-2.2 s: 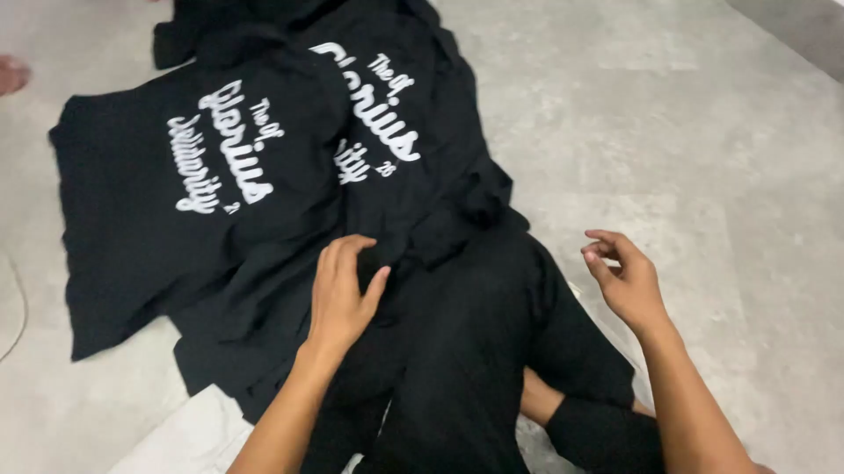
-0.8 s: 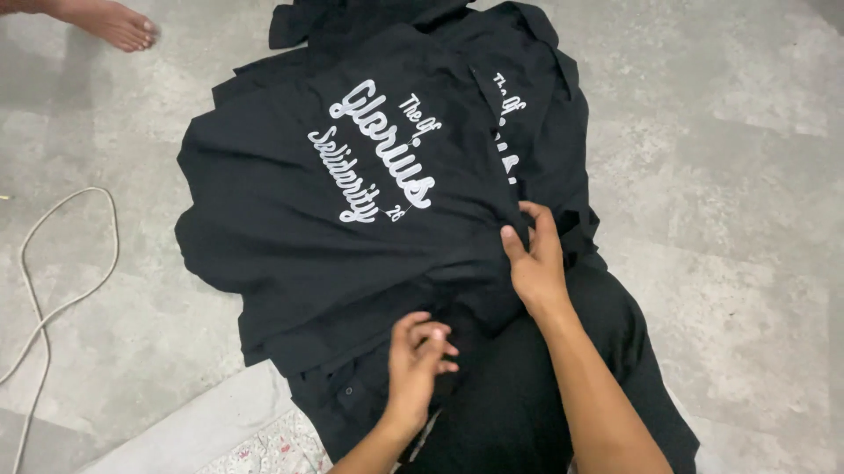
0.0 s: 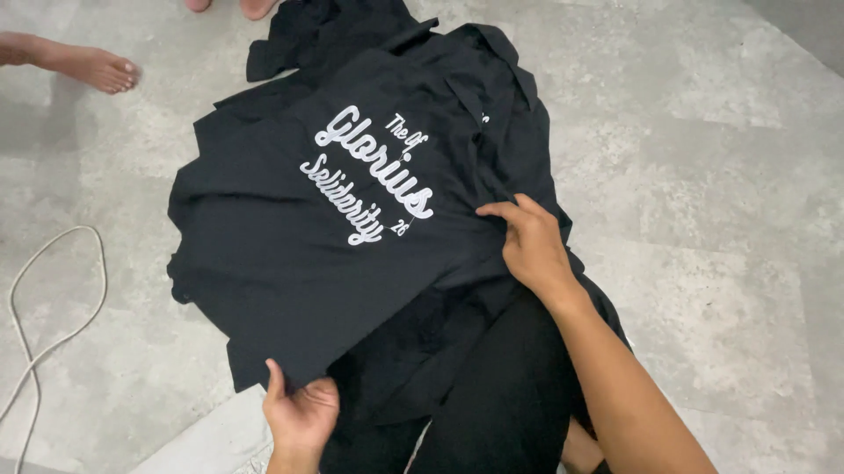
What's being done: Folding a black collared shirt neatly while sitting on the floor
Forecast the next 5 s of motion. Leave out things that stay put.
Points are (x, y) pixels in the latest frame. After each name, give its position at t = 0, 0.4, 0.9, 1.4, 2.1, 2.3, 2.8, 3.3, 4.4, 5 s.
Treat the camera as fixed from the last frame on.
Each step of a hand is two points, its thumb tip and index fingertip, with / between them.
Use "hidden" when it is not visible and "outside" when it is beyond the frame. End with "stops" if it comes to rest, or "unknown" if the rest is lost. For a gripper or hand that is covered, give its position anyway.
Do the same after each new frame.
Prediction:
black collared shirt with white lettering: (346, 211) (390, 207) (511, 200) (770, 283) outside (825, 351) (810, 339) (843, 367) outside outside
left hand: (276, 355)/(287, 347) (373, 333)/(364, 371) (460, 266)/(438, 283) (672, 278)/(632, 271) (651, 278)/(664, 275) (640, 298)/(616, 269) (654, 335)/(680, 296) (654, 334)/(683, 288) (663, 271)/(703, 247) (649, 239)/(674, 229)
right hand: (523, 226)/(481, 202) (597, 220)/(560, 183) (711, 268)/(679, 238) outside outside outside (762, 441)/(779, 416) (782, 463)/(831, 461) outside/(799, 461) outside

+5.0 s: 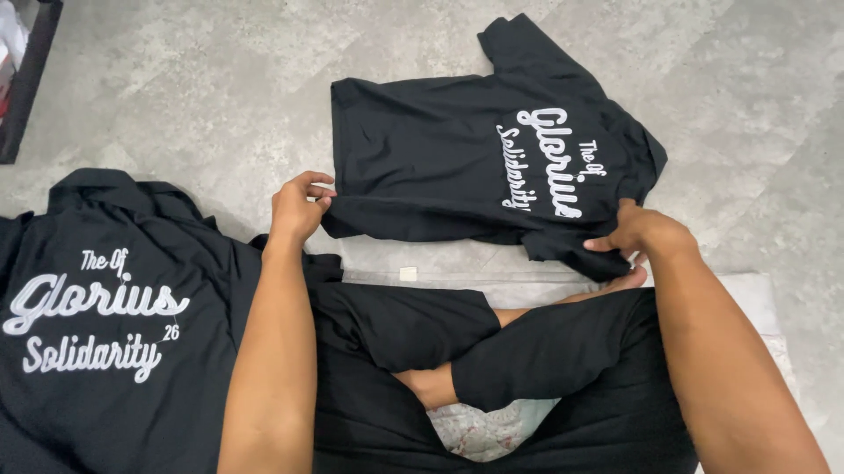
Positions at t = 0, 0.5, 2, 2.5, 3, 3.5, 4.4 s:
left hand: (326, 205)/(331, 183) (334, 240)/(335, 224) (365, 263)/(373, 250) (333, 201)/(324, 202) (336, 265)/(335, 257) (342, 239)/(343, 233) (335, 236)/(313, 207)
right hand: (589, 247)/(626, 208) (605, 218)/(606, 197) (648, 216)/(618, 172) (649, 180)/(647, 173) (653, 195)/(665, 197) (617, 197)/(620, 200) (599, 205)/(634, 146)

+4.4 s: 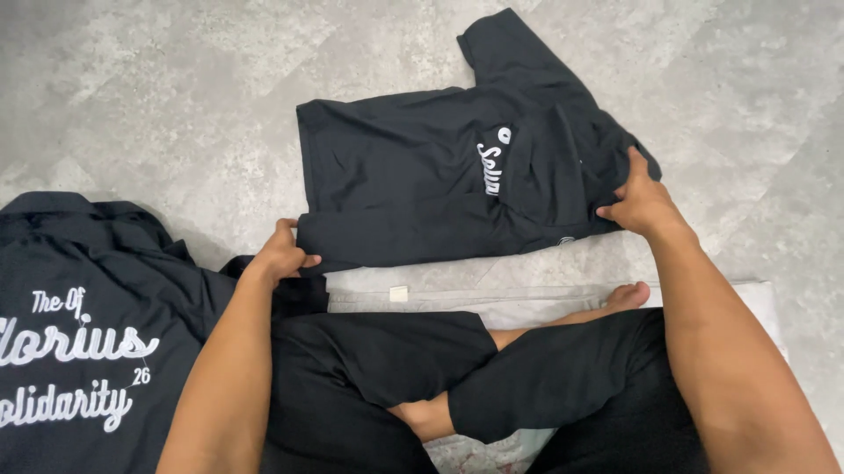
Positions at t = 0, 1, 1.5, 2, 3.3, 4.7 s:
black collared shirt with white lettering: (472, 174) (477, 185) (476, 183) (480, 180) (476, 188) (473, 192)
left hand: (319, 258)/(294, 225) (330, 238)/(316, 218) (325, 245)/(302, 228) (466, 219)/(465, 193) (525, 173)/(512, 165) (528, 217)/(520, 186)
right hand: (600, 218)/(637, 154) (605, 204)/(596, 193) (593, 193)/(616, 161) (594, 183)/(593, 169) (604, 185)/(630, 150) (603, 197)/(621, 169)

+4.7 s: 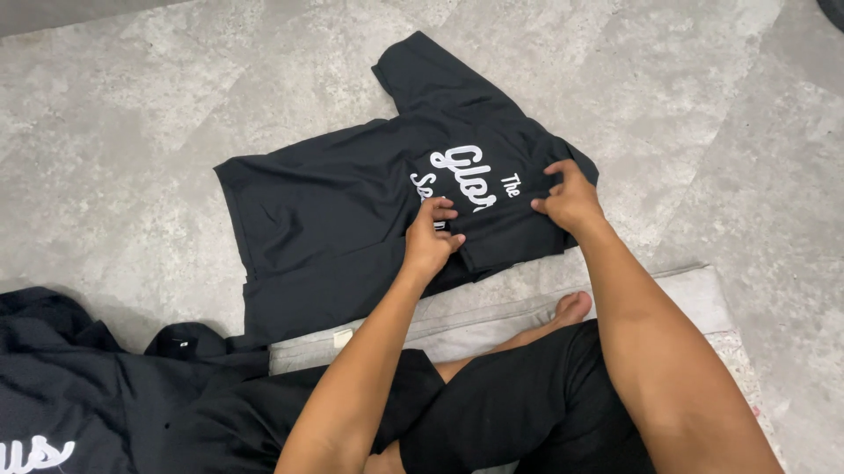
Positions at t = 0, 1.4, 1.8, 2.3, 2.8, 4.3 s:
black collared shirt with white lettering: (404, 220) (405, 219) (405, 219) (405, 219) (411, 215) (425, 222)
left hand: (461, 239)/(449, 208) (452, 225)/(448, 219) (456, 224)/(449, 218) (463, 228)/(439, 208) (376, 268)/(366, 240) (314, 289)/(310, 286)
right hand: (535, 205)/(549, 175) (547, 205)/(544, 195) (552, 189)/(548, 181) (533, 200)/(545, 185) (536, 221)/(552, 198) (551, 220)/(559, 215)

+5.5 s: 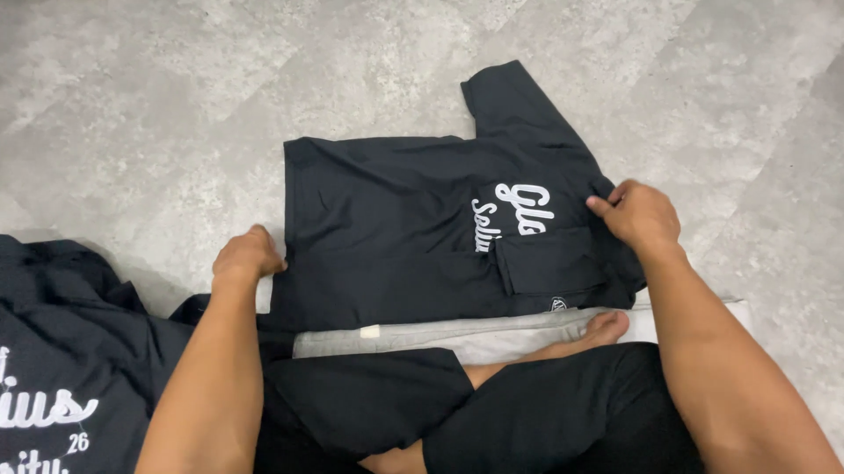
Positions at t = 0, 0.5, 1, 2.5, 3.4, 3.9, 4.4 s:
black collared shirt with white lettering: (462, 226) (459, 224) (463, 224) (461, 254) (469, 257) stops
left hand: (285, 269)/(264, 251) (310, 140)/(295, 144) (304, 143)/(289, 143) (297, 259)/(305, 252) (532, 205)/(506, 189) (515, 234)/(501, 232) (519, 208)/(513, 205)
right hand: (593, 202)/(613, 207) (565, 128)/(589, 105) (570, 120)/(574, 112) (589, 214)/(598, 195) (581, 223)/(591, 200) (576, 237)/(584, 240) (594, 228)/(594, 230)

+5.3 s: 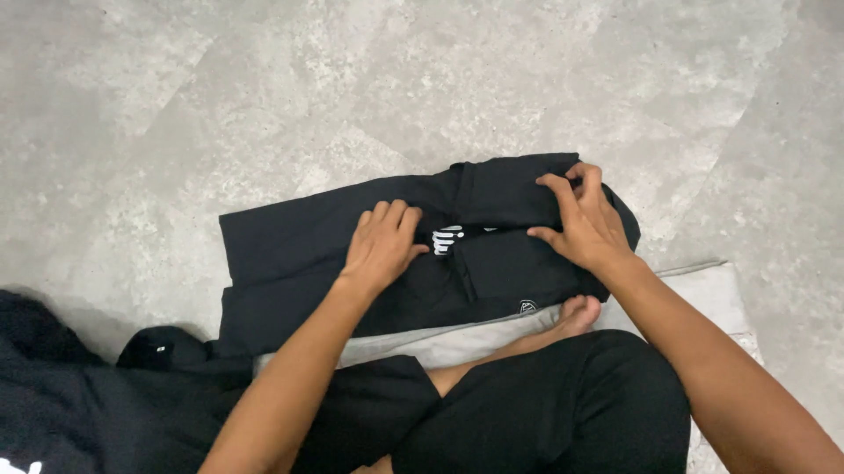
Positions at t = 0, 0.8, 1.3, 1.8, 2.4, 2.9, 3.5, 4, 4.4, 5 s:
left hand: (423, 251)/(416, 216) (344, 248)/(352, 251) (335, 290)/(350, 250) (237, 260)/(237, 241) (414, 216)/(410, 198) (477, 204)/(471, 190) (494, 204)/(484, 168) (509, 228)/(492, 177) (361, 232)/(340, 187) (282, 214)/(245, 199)
right hand: (536, 234)/(543, 179) (541, 222)/(546, 221) (543, 237)/(526, 224) (544, 223)/(533, 218) (562, 211)/(565, 193) (549, 216)/(553, 186) (534, 209)/(544, 165) (505, 225)/(518, 183) (512, 227)/(526, 182) (520, 222)/(531, 177)

